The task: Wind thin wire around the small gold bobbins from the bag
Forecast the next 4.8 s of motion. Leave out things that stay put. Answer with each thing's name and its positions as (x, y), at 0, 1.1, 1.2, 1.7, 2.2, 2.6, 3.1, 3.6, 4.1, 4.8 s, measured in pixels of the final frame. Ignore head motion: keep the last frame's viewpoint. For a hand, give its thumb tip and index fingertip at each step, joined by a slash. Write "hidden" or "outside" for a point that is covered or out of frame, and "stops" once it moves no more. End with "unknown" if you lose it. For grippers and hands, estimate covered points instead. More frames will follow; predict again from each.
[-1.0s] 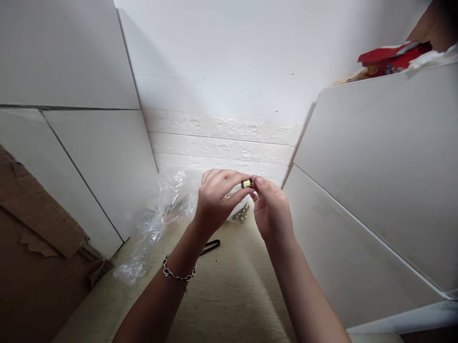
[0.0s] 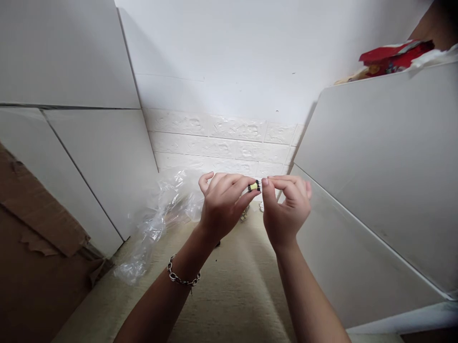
small black and gold bobbin: (253, 187) (245, 187) (244, 187) (240, 182) (246, 179) (251, 183) (250, 183) (249, 185) (246, 181) (250, 183)
left hand: (258, 188)/(253, 186) (245, 190)/(242, 189) (244, 190)/(240, 190) (238, 185)/(238, 185) (245, 179)/(252, 189) (249, 181)/(254, 194) (250, 182)/(250, 193) (249, 184)/(249, 196) (253, 188)/(250, 181) (250, 186)/(250, 184)
right hand: (265, 179)/(264, 189) (252, 182)/(251, 188) (250, 184)/(248, 188) (241, 192)/(238, 193) (262, 185)/(260, 177) (259, 187)/(254, 185) (256, 188)/(250, 187) (255, 188)/(249, 190) (269, 180)/(259, 185) (260, 190)/(257, 208)

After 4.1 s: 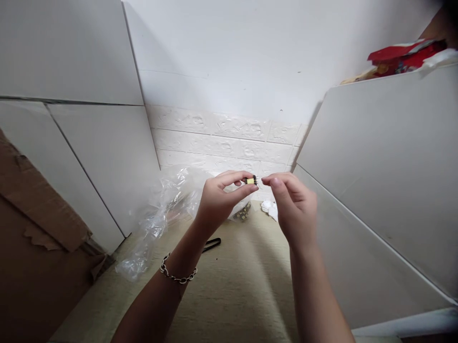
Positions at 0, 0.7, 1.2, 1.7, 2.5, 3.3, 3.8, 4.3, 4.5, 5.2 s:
small black and gold bobbin: (250, 180) (254, 182) (254, 182) (256, 184) (258, 184) (266, 196) (265, 199) (259, 191) (261, 190) (257, 184)
left hand: (257, 187)/(254, 181) (254, 185)/(254, 183) (253, 187)/(253, 183) (258, 188)/(255, 185) (262, 188)/(261, 185) (267, 193)/(270, 206) (266, 197)/(269, 208) (260, 188)/(259, 204) (259, 186)/(263, 200) (251, 178)/(259, 190)
right hand: (274, 180)/(263, 185) (265, 189)/(261, 208) (259, 195)/(263, 211) (263, 196)/(271, 210) (270, 196)/(281, 212) (282, 194)/(289, 210) (277, 192)/(284, 207) (271, 192)/(279, 205) (274, 195)/(285, 210) (267, 187)/(264, 186)

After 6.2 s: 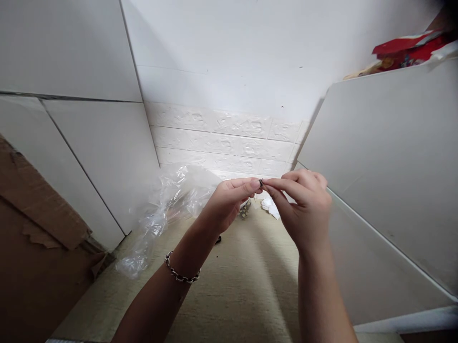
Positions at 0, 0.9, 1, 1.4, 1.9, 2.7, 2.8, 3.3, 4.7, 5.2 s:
small black and gold bobbin: (260, 184) (252, 177) (251, 177) (253, 179) (250, 176) (252, 177) (252, 177) (253, 179) stops
left hand: (260, 181)/(267, 189) (256, 182)/(255, 176) (257, 183)/(255, 177) (258, 184)/(255, 179) (256, 180)/(252, 175) (258, 181)/(254, 177) (258, 181)/(253, 177) (257, 182)/(254, 178) stops

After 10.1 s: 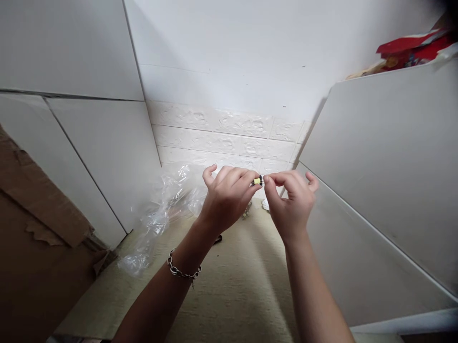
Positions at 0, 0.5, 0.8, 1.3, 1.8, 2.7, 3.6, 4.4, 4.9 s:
small black and gold bobbin: (257, 181) (248, 182) (244, 180) (245, 174) (251, 174) (256, 177) (257, 183) (257, 180) (258, 179)
left hand: (258, 184)/(255, 181) (247, 184)/(244, 186) (242, 183)/(240, 185) (245, 177)/(245, 175) (247, 179)/(249, 176) (255, 177)/(258, 179) (257, 182)/(259, 190) (256, 184)/(258, 181) (253, 185)/(258, 180)
right hand: (268, 178)/(267, 187) (254, 183)/(252, 186) (249, 185)/(246, 187) (258, 185)/(255, 191) (258, 180)/(254, 196) (261, 183)/(261, 179) (260, 186)/(258, 186) (273, 178)/(266, 192) (262, 186)/(261, 200)

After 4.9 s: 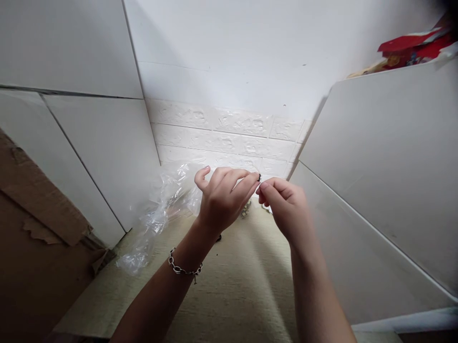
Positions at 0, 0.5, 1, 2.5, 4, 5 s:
left hand: (253, 184)/(258, 179) (260, 183)/(257, 180) (264, 182)/(260, 179) (261, 183)/(261, 197) (260, 180)/(262, 189) (264, 184)/(261, 179)
right hand: (262, 185)/(261, 199) (265, 187)/(270, 200) (272, 187)/(276, 201) (269, 185)/(271, 196) (269, 185)/(263, 186) (273, 185)/(269, 182)

